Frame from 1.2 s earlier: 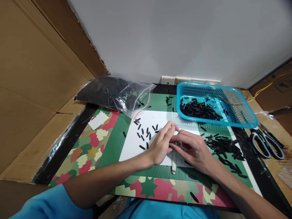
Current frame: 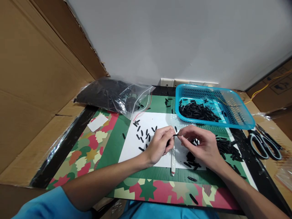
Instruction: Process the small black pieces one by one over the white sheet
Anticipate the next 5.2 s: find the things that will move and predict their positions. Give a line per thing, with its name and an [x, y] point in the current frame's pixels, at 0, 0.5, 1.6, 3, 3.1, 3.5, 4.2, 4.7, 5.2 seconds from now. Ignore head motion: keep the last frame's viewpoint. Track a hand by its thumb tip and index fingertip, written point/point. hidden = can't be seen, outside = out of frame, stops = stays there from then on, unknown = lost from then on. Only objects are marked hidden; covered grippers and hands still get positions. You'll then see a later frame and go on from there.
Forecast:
small black piece: [176, 135] [176, 133] [176, 133] [180, 139] [181, 140] [179, 137] hidden hidden hidden
left hand: [176, 128]/[172, 140] [174, 127]/[173, 137] [175, 128]/[171, 138] [182, 138]/[177, 148] [182, 138]/[177, 148] [179, 134]/[174, 143] [168, 122]/[174, 132] [171, 124]/[178, 128] [176, 127]/[174, 139]
right hand: [180, 137]/[180, 138] [179, 136]/[178, 135] [178, 137]/[178, 137] [179, 142]/[180, 151] [180, 141]/[181, 151] [178, 142]/[179, 148] [200, 116]/[203, 109] [173, 142]/[170, 143] [181, 130]/[181, 134]

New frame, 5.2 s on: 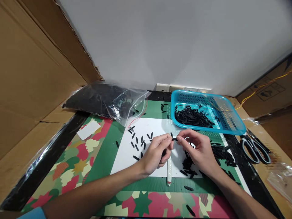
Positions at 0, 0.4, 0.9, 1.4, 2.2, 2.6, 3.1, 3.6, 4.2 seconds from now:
left hand: [173, 135]/[172, 147] [172, 135]/[169, 146] [171, 135]/[169, 144] [164, 132]/[173, 141] [170, 137]/[173, 147] [171, 140]/[169, 153] [171, 140]/[169, 151] [170, 137]/[167, 148] [171, 136]/[167, 148]
right hand: [178, 138]/[178, 142] [176, 138]/[174, 141] [176, 140]/[173, 139] [196, 126]/[195, 123] [180, 140]/[179, 145] [182, 143]/[181, 148] [182, 143]/[181, 147] [179, 144]/[177, 147] [179, 143]/[177, 147]

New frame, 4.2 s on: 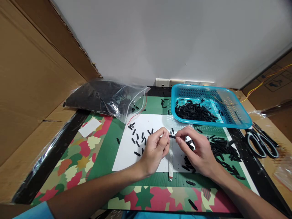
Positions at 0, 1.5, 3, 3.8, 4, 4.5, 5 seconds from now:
left hand: [170, 132]/[167, 144] [165, 128]/[170, 139] [173, 133]/[170, 146] [173, 132]/[173, 142] [173, 132]/[172, 142] [173, 132]/[172, 141] [174, 133]/[177, 138]
right hand: [178, 139]/[177, 143] [187, 131]/[185, 133] [180, 136]/[177, 137] [177, 134]/[175, 132] [177, 134]/[176, 131] [178, 133]/[178, 132] [181, 133]/[180, 132]

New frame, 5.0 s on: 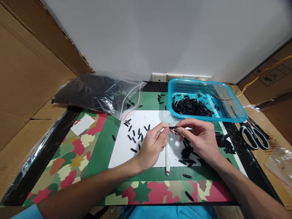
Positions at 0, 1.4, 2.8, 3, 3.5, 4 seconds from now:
left hand: [170, 129]/[173, 134] [171, 131]/[173, 137] [172, 131]/[173, 136] [166, 125]/[171, 131] [164, 128]/[170, 122] [167, 124]/[172, 129]
right hand: [177, 128]/[176, 127] [176, 127]/[176, 133] [177, 130]/[178, 137] [184, 133]/[186, 140] [164, 147]/[161, 145] [166, 141]/[168, 143]

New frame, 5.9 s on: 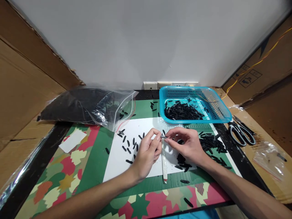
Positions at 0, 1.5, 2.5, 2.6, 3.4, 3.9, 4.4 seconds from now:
left hand: [162, 133]/[160, 142] [161, 134]/[160, 142] [155, 133]/[166, 138] [156, 133]/[168, 136] [161, 134]/[166, 142] [162, 135]/[159, 149] [163, 136]/[158, 149]
right hand: [165, 140]/[165, 138] [167, 138]/[166, 138] [184, 124]/[183, 123] [173, 138]/[171, 138] [167, 140]/[168, 145] [167, 138]/[168, 141] [166, 140]/[166, 139]

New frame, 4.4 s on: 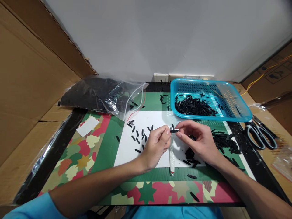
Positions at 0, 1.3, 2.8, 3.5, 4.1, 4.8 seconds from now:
left hand: [173, 128]/[167, 141] [176, 133]/[168, 146] [173, 128]/[168, 140] [167, 125]/[173, 137] [172, 129]/[177, 140] [171, 127]/[168, 139]
right hand: [176, 133]/[175, 131] [174, 133]/[175, 135] [174, 133]/[176, 136] [193, 120]/[191, 115] [168, 143]/[162, 147] [177, 130]/[176, 135]

